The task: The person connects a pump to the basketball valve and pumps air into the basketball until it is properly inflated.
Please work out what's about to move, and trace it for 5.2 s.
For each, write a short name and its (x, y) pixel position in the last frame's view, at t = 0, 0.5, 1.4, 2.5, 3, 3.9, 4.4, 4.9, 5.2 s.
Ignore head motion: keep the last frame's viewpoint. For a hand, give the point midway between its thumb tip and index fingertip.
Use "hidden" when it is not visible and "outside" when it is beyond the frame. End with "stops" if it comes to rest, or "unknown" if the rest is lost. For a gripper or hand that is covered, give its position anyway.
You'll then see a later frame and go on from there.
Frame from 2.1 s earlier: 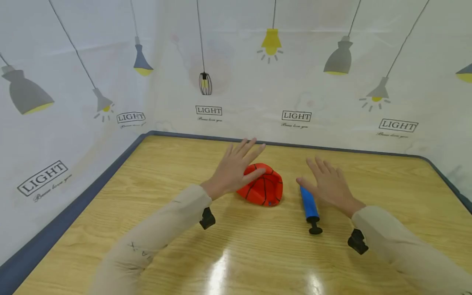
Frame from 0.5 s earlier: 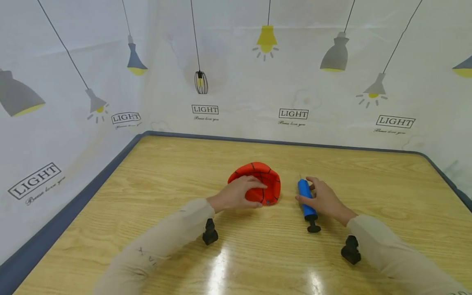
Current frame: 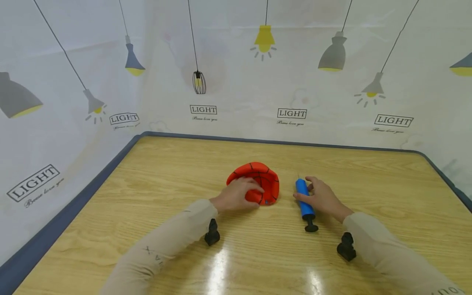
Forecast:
small red basketball: (254, 184) (254, 184) (254, 183) (251, 169) (253, 169) stops
blue hand pump with black plunger: (305, 203) (305, 204) (308, 203) (312, 203) (312, 202) (316, 201) (314, 203) (309, 212) (307, 213)
left hand: (261, 197) (260, 196) (259, 195) (254, 182) (254, 179) (255, 179) stops
right hand: (297, 183) (296, 189) (299, 187) (303, 185) (302, 183) (298, 185) (293, 188) (286, 198) (283, 201)

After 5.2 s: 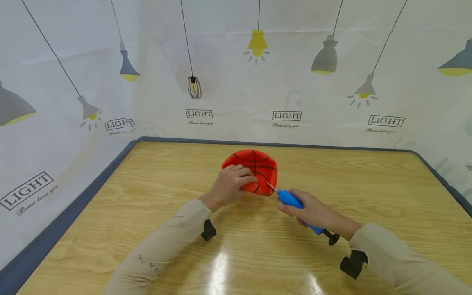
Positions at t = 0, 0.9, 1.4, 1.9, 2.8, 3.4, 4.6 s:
right hand: (280, 202) (278, 207) (281, 208) (276, 208) (269, 204) (266, 199) (277, 209)

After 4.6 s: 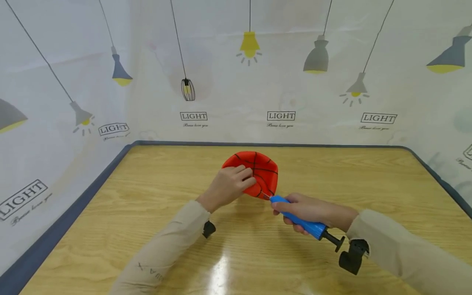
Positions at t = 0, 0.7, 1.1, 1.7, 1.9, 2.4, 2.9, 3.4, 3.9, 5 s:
right hand: (272, 209) (271, 214) (270, 216) (265, 206) (266, 205) (272, 207) (271, 211) (267, 205) (264, 197) (265, 198)

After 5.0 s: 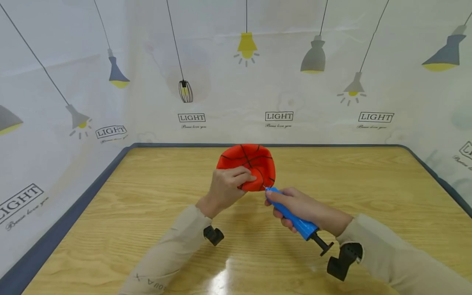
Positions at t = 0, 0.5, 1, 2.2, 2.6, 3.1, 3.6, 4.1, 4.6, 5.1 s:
small red basketball: (246, 167) (248, 168) (244, 167) (248, 166) (247, 165) (245, 161) (240, 164) (240, 164) (240, 160) (235, 159)
blue hand pump with black plunger: (295, 216) (292, 216) (287, 212) (292, 202) (290, 206) (285, 201) (280, 198) (280, 198) (279, 194) (276, 191)
right hand: (265, 198) (263, 199) (260, 192) (266, 182) (263, 187) (270, 192) (264, 189) (264, 190) (269, 185) (278, 188)

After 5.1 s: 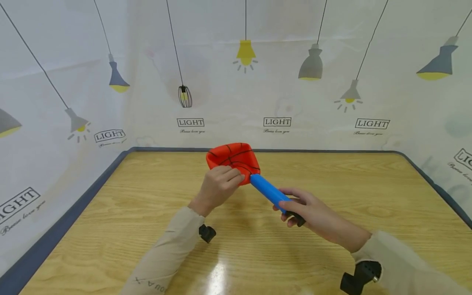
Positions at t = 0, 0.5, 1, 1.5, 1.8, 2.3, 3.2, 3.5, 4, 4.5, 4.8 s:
small red basketball: (233, 163) (236, 166) (230, 175) (237, 184) (236, 183) (228, 181) (225, 181) (223, 177) (226, 178) (225, 175) (213, 169)
blue hand pump with black plunger: (274, 195) (276, 194) (273, 192) (272, 191) (269, 193) (259, 186) (254, 187) (249, 181) (251, 181) (251, 179) (242, 175)
left hand: (244, 176) (252, 181) (276, 186) (272, 187) (271, 189) (263, 180) (259, 181) (253, 175) (255, 177) (253, 173) (246, 170)
right hand: (277, 193) (278, 191) (275, 188) (273, 188) (272, 191) (279, 194) (279, 202) (293, 209) (291, 207) (280, 198) (296, 208)

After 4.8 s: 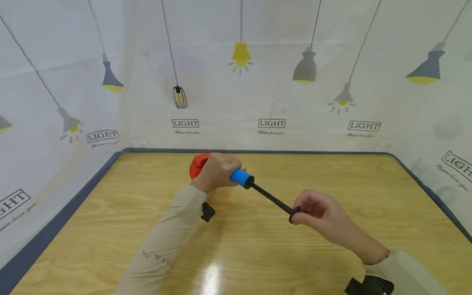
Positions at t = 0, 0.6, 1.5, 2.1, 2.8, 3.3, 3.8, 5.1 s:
blue hand pump with black plunger: (237, 175) (228, 177) (227, 178) (234, 178) (228, 178) (235, 182) (237, 182) (237, 178)
right hand: (290, 208) (276, 208) (278, 216) (278, 209) (273, 211) (259, 197) (272, 210) (278, 209)

